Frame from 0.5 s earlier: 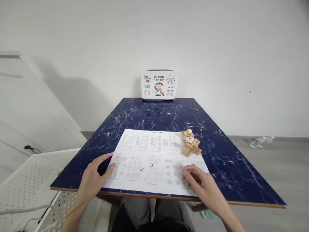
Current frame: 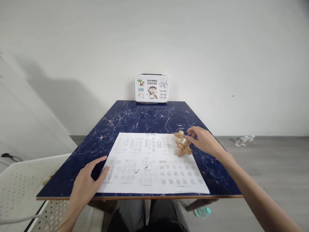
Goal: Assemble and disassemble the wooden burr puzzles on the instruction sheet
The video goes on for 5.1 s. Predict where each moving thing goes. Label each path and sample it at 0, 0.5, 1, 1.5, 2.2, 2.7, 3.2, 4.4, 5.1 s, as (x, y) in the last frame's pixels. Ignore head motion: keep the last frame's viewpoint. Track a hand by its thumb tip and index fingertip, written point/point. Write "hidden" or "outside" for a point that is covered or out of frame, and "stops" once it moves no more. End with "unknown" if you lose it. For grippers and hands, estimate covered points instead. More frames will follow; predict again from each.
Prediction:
small pale wooden burr puzzle: (180, 136) (171, 131) (144, 143) (145, 141) (145, 140) (144, 143) (143, 146) (148, 140) (141, 144)
left hand: (108, 166)/(106, 158) (128, 151)/(128, 145) (150, 153)/(148, 137) (150, 149)/(148, 138) (146, 137)/(149, 146) (141, 131)/(148, 148) (146, 136)/(146, 153) (144, 136)/(144, 146) (137, 137)/(135, 143)
right hand: (188, 136)/(188, 135) (173, 130)/(173, 131) (148, 143)/(148, 143) (149, 144)/(151, 144) (150, 143)/(149, 140) (150, 143)/(147, 135) (147, 147)/(144, 140) (148, 147)/(149, 135) (151, 147)/(152, 136)

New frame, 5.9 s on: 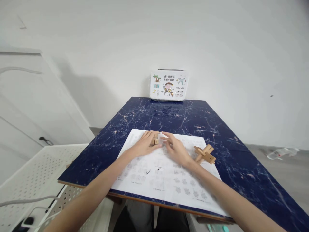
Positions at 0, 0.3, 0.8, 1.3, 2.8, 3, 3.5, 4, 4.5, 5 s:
small pale wooden burr puzzle: (156, 140) (146, 138) (132, 135) stops
left hand: (160, 147)/(161, 135) (144, 136)/(145, 131) (162, 150)/(161, 148) (159, 151)/(159, 151) (157, 149)/(158, 148) (157, 150)/(159, 148) (145, 158)/(147, 154) (131, 158)/(130, 160) (125, 160)/(123, 160) (122, 160)/(120, 159)
right hand: (166, 143)/(161, 133) (166, 144)/(163, 136) (165, 151)/(162, 153) (164, 154)/(158, 154) (162, 153)/(155, 152) (162, 153)/(155, 151) (190, 161)/(182, 152) (205, 178)/(202, 178) (209, 176)/(205, 180) (209, 176)/(204, 179)

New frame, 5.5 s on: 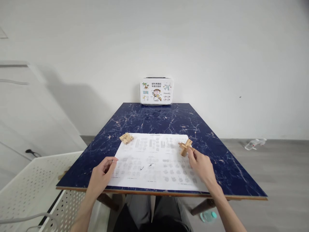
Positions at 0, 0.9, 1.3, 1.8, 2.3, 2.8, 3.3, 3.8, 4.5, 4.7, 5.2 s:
wooden cross puzzle with notched plank: (185, 148) (155, 170) (151, 172) (151, 173) (151, 172) (153, 175) (154, 177) (155, 177) (155, 178) (156, 180) (158, 184)
left hand: (116, 162)/(116, 162) (157, 190)/(155, 158) (154, 190)/(151, 158) (154, 193)/(152, 159) (154, 188)/(151, 158) (158, 191)/(155, 161) (158, 192)/(157, 165) (159, 193)/(157, 165) (159, 195)/(158, 166) (160, 197)/(159, 166) (161, 204)/(162, 170)
right hand: (188, 150)/(190, 161) (162, 167)/(164, 183) (158, 168)/(163, 185) (158, 169)/(162, 186) (162, 172)/(160, 168) (164, 174)/(159, 173) (164, 176)/(160, 176) (165, 176)/(161, 175) (167, 179)/(162, 177) (168, 182)/(163, 182) (167, 188)/(163, 189)

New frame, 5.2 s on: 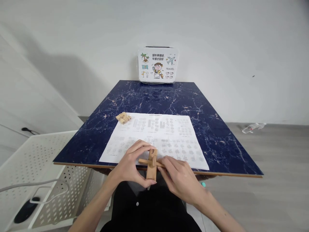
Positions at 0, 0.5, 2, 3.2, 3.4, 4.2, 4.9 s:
wooden cross puzzle with notched plank: (152, 164) (154, 159) (148, 158) (150, 155) stops
left hand: (155, 181)/(157, 151) (156, 175)/(158, 148) (150, 174)/(150, 143) (151, 170)/(152, 142) (151, 169)/(151, 142) (153, 169)/(153, 141) (154, 171)/(152, 142)
right hand: (161, 167)/(158, 168) (163, 164)/(159, 163) (156, 154)/(157, 164) (155, 150)/(155, 153) (156, 151)/(155, 153) (153, 155)/(151, 157) (152, 153)/(149, 155)

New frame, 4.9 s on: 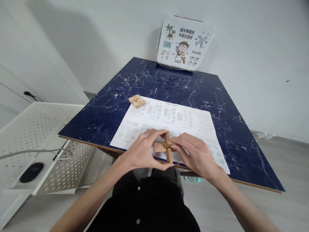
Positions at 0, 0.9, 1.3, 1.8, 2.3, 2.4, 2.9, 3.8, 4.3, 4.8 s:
wooden cross puzzle with notched plank: (168, 147) (169, 148) (169, 150) (169, 149) (168, 148) (168, 147) (168, 146) (172, 144) (182, 145) (191, 141)
slotted wooden plank: hidden hidden hidden hidden hidden hidden hidden (173, 147) (184, 148) (185, 156)
left hand: (170, 163)/(172, 131) (174, 165)/(173, 135) (177, 166)/(175, 136) (175, 162)/(174, 134) (173, 157)/(170, 133) (169, 153)/(169, 133) (169, 152)/(167, 132) (172, 156)/(174, 128) (178, 158)/(188, 130) (186, 157)/(202, 132)
right hand: (173, 145)/(168, 145) (177, 152)/(173, 148) (180, 152)/(174, 150) (183, 153)/(174, 151) (160, 161)/(176, 135) (160, 157)/(175, 135) (165, 154)/(184, 134) (184, 149)/(177, 147) (196, 152)/(189, 150) (198, 161)/(190, 159)

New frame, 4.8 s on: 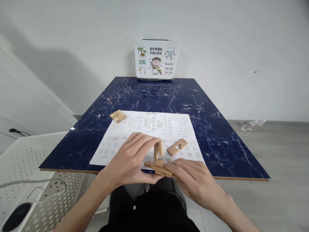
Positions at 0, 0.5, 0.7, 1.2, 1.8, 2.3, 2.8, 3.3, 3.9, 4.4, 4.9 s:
wooden cross puzzle with notched plank: (159, 154) (159, 153) (156, 157) (160, 144) (179, 145) (152, 140) (126, 136) (102, 132) stops
notched wooden plank: (177, 147) (177, 147) (177, 147) (177, 147) (184, 140) (155, 135) (126, 130) (99, 125) stops
slotted wooden plank: (158, 169) (159, 172) (158, 177) (182, 158) (186, 153) (176, 141) (125, 137) (106, 138) stops
left hand: (162, 169)/(167, 143) (160, 176)/(163, 138) (157, 154)/(162, 148) (163, 137)/(164, 135) (185, 146)/(185, 139) (175, 149)/(180, 137) (120, 143)/(132, 135) (101, 149)/(108, 144) (98, 149)/(101, 150) stops
right hand: (173, 171)/(165, 170) (170, 174)/(165, 173) (170, 177)/(166, 177) (190, 157)/(188, 159) (191, 145)/(193, 141) (193, 146)/(194, 143) (191, 149)/(193, 146) (186, 151)/(188, 148) (174, 151)/(173, 154) stops

